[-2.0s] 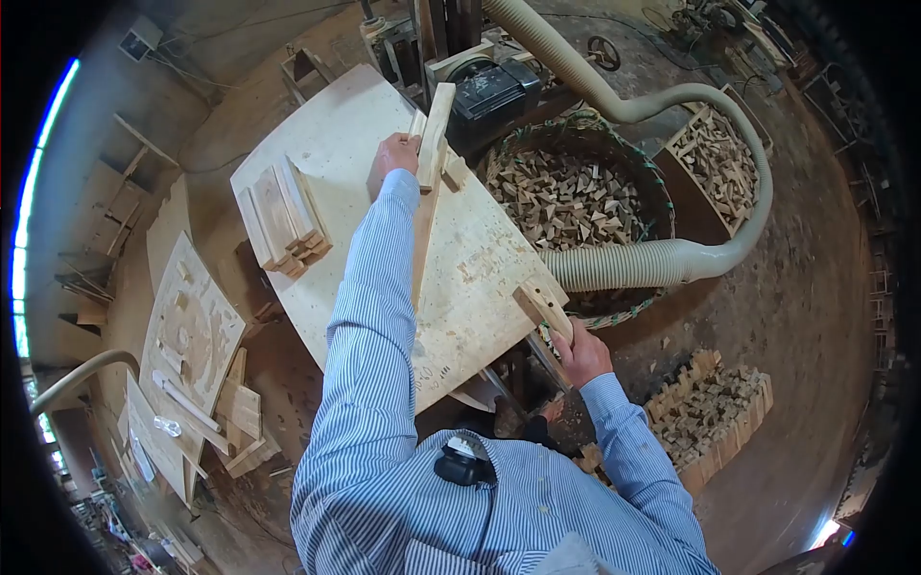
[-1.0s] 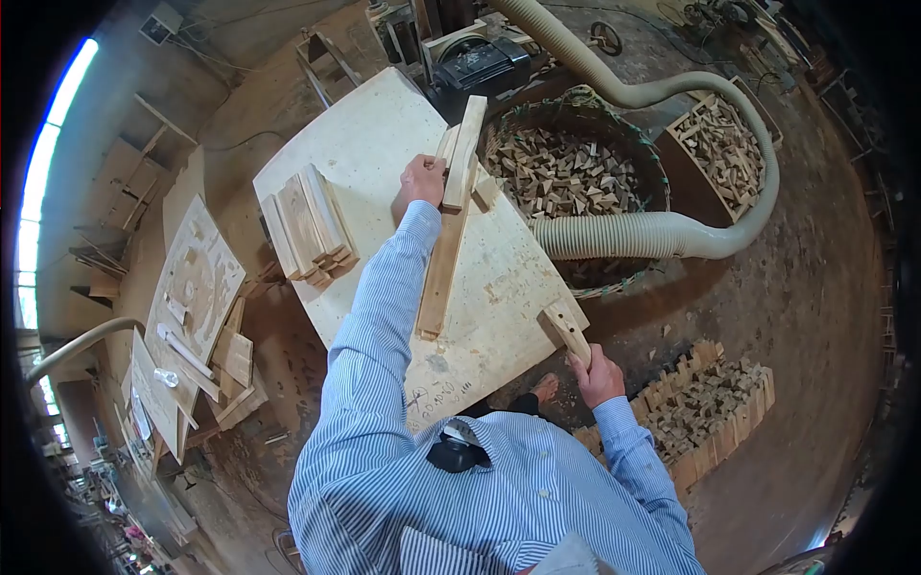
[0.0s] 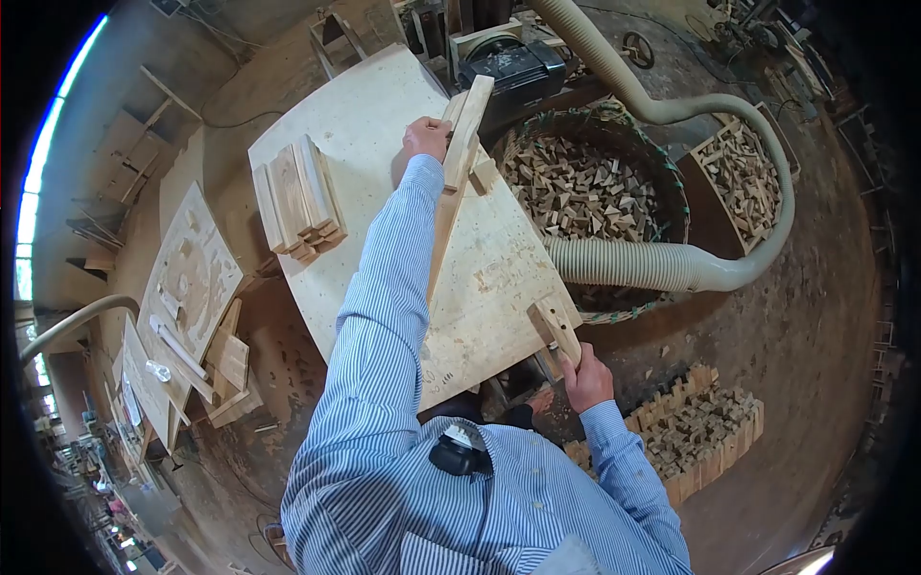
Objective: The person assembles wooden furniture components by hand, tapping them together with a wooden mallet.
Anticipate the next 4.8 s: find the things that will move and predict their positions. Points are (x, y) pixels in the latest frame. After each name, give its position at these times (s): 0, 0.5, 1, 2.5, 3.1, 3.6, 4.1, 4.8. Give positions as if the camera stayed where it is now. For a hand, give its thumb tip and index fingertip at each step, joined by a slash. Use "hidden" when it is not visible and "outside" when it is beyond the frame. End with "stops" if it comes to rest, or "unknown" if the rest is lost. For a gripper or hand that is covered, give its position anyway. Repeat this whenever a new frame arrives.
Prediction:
sliding plywood saw table with fence and handle: (410, 223) (399, 196) (402, 209) (430, 284) (430, 284) (430, 284) (430, 284) (419, 245)
short wooden workpiece: (452, 112) (432, 90) (438, 99) (448, 306) (503, 279) (529, 218) (525, 211) (502, 168)
left hand: (449, 124)/(444, 126) (431, 97)/(426, 102) (438, 109)/(433, 110) (451, 320)/(450, 300) (505, 287)/(513, 279) (523, 286)/(508, 249) (533, 267)/(520, 229) (504, 214)/(490, 179)
right hand: (563, 357)/(578, 351) (543, 315)/(559, 313) (547, 332)/(563, 330) (546, 203)/(570, 177) (534, 280)/(531, 256) (537, 203)/(536, 196) (526, 212)/(530, 198) (582, 400)/(597, 378)

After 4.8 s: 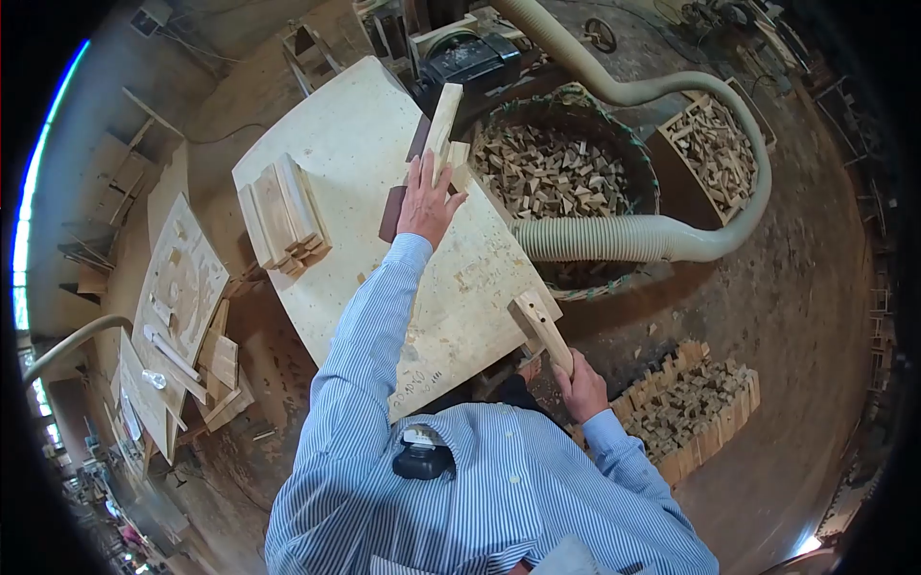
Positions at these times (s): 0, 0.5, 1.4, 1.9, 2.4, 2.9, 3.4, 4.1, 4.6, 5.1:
sliding plywood saw table with fence and handle: (390, 236) (366, 193) (350, 159) (358, 193) (380, 222) (387, 240) (390, 242) (387, 241) (408, 255) (405, 248)
short wooden workpiece: (458, 152) (420, 109) (395, 87) (416, 114) hidden hidden hidden hidden hidden hidden
light wooden slat: (296, 197) (296, 197) (296, 197) (296, 197) (296, 197) (291, 177) (374, 156) (417, 143) (416, 148) (418, 135)
left hand: (463, 195)/(448, 164) (425, 143)/(411, 117) (401, 111)/(390, 92) (425, 139)/(408, 116) (499, 162)/(485, 124) (313, 198)/(291, 181) (368, 184)/(357, 156) (410, 159)/(408, 148) (406, 154)/(399, 144) (405, 152)/(398, 146)
right hand: (557, 370)/(572, 349) (522, 306)/(535, 293) (486, 245)/(502, 242) (516, 295)/(531, 287) (550, 342)/(561, 327) (564, 357)/(575, 341) stops

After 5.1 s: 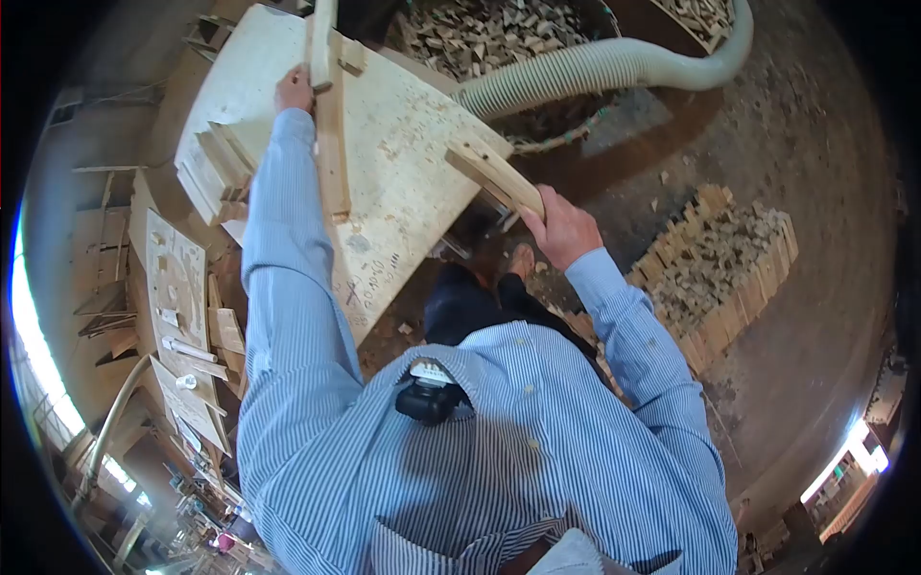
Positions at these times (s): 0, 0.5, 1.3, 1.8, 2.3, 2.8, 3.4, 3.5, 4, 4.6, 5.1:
sliding plywood saw table with fence and handle: (334, 151) (314, 144) (277, 113) (264, 113) (286, 137) (304, 151) (301, 138) (296, 133) (273, 114) (275, 127) (318, 141)
light wooden slat: (308, 46) (314, 52) (294, 36) (290, 30) (300, 37) (315, 54) (313, 36) (308, 34) (293, 24) (301, 37) (310, 44)
left hand: (306, 67)/(300, 65) (306, 68)/(301, 64) (280, 52)/(278, 49) (274, 46)/(272, 43) (289, 57)/(279, 51) (307, 76)/(299, 77) (300, 53)/(296, 55) (295, 48)/(292, 52) (278, 36)/(274, 41) (285, 47)/(300, 45) (304, 67)/(298, 53)
right hand: (526, 213)/(539, 192) (524, 209)/(537, 186) (468, 162)/(483, 143) (451, 144)/(467, 131) (492, 180)/(506, 163) (522, 209)/(536, 192) (513, 201)/(529, 180) (505, 195)/(520, 173) (462, 154)/(477, 136) (470, 171)/(497, 164) (514, 207)/(533, 196)

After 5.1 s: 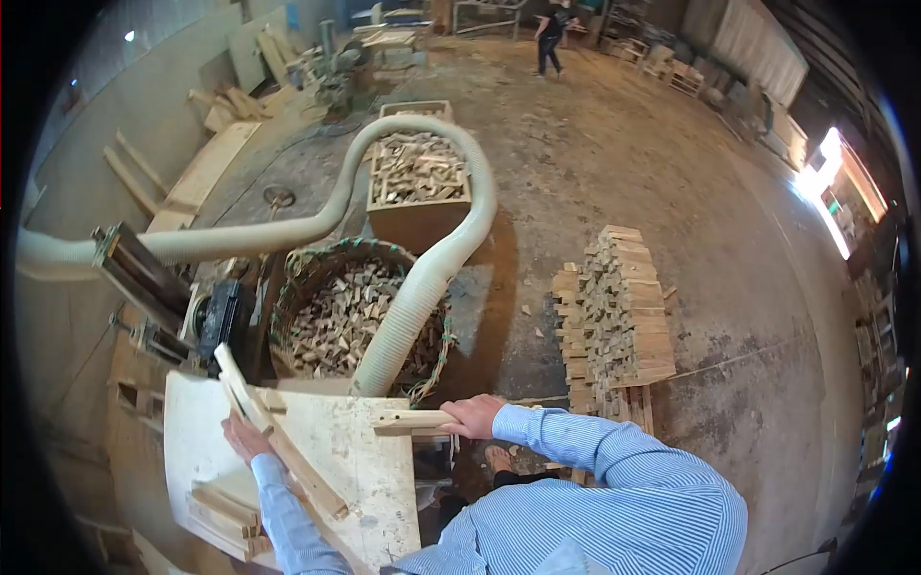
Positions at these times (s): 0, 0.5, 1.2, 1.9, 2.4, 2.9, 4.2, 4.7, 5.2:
sliding plywood saw table with fence and handle: (295, 467) (294, 477) (293, 472) (245, 461) (244, 466) (277, 478) (271, 468) (246, 461) (248, 466)
light wooden slat: (233, 398) (243, 393) (237, 391) (203, 382) (206, 382) (216, 393) (218, 383) (200, 378) (203, 379)
left hand: (245, 419)/(233, 409) (250, 408)/(249, 412) (243, 400)/(242, 405) (207, 390)/(207, 394) (211, 389)/(209, 391) (226, 406)/(217, 402) (221, 390)/(223, 395) (202, 385)/(203, 389) (206, 385)/(207, 388)
right hand: (443, 428)/(448, 413) (461, 422)/(456, 406) (460, 423)/(457, 404) (390, 422)/(388, 404) (386, 422)/(388, 407) (439, 423)/(437, 407) (431, 425)/(428, 406) (389, 423)/(388, 405) (393, 423)/(393, 405)

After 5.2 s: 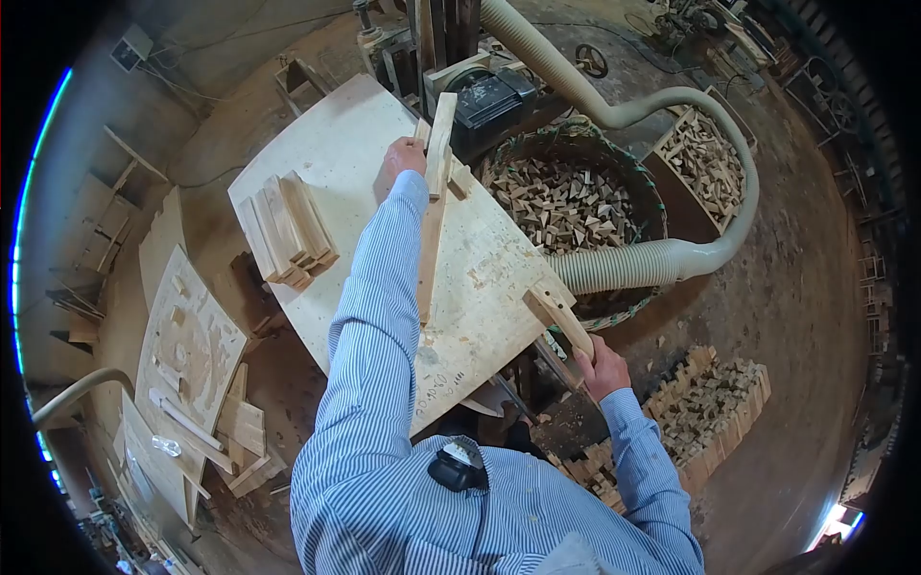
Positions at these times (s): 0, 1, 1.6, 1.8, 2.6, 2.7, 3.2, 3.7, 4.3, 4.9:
sliding plywood saw table with fence and handle: (394, 249) (441, 304) (440, 290) (429, 276) (393, 234) (394, 239) (401, 275) (450, 309) (509, 341) (509, 341)
light wooden slat: (422, 134) (462, 178) (457, 160) (449, 150) (418, 126) (420, 127) (433, 158) (455, 190) (634, 396) hidden
left hand: (419, 141)/(415, 143) (457, 186)/(452, 190) (450, 169)/(448, 171) (442, 159)/(440, 161) (414, 123)/(411, 128) (415, 125)/(412, 130) (434, 169)/(424, 159) (454, 193)/(449, 182) (626, 414)/(639, 395) (591, 427)/(596, 409)
right hand: (578, 352)/(587, 337) (610, 405)/(619, 388) (606, 399)/(613, 382) (600, 389)/(607, 373) (572, 347)/(580, 332) (573, 349)/(582, 335) (596, 383)/(604, 368) (614, 405)/(621, 390) (630, 406)/(628, 380) (770, 278)/(764, 269)

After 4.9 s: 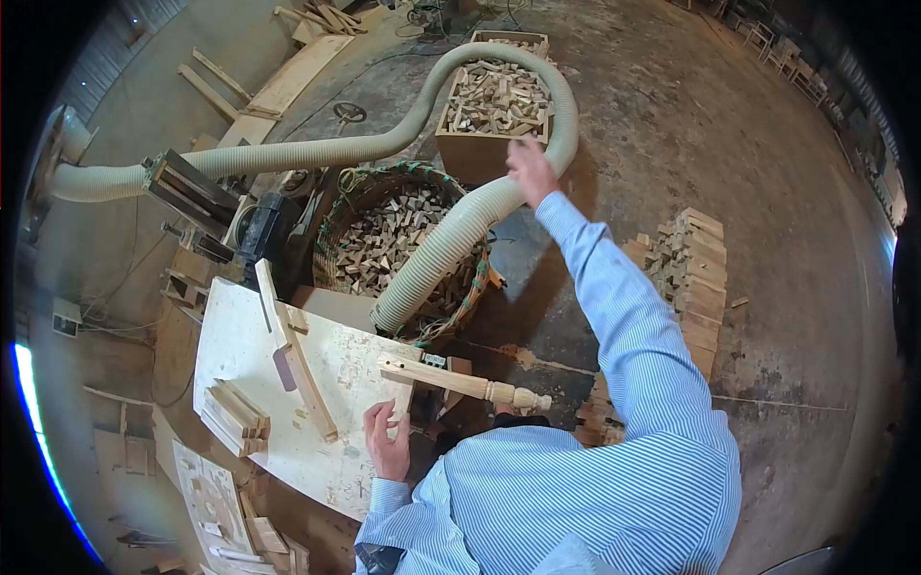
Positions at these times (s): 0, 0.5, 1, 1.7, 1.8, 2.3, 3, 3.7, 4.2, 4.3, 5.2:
sliding plywood saw table with fence and handle: (299, 392) (296, 388) (286, 411) (277, 411) (278, 409) (276, 401) (279, 398) (278, 381) (250, 368) (245, 368) (247, 381)
light wooden slat: (239, 404) (221, 415) (208, 424) (209, 411) (214, 415) (240, 341) (254, 327) (253, 315) (229, 306) stops
left hand: (408, 418)/(395, 401) (359, 421)/(342, 409) (247, 417)/(229, 421) (248, 412)/(234, 407) (230, 417)/(223, 414) (251, 354)/(253, 349) (275, 339)/(270, 336) (270, 320)/(265, 319) (247, 310)/(243, 310) (243, 308)/(239, 308) (249, 309)/(246, 306)
right hand: (512, 144)/(516, 141) (447, 380)/(442, 353) (439, 387)/(441, 357) (441, 385)/(443, 359) (442, 385)/(441, 359) (443, 385)/(443, 358) (444, 385)/(445, 357) (436, 379)/(443, 362) (389, 366)/(396, 349) (381, 363)/(389, 347) (372, 362)/(391, 352)

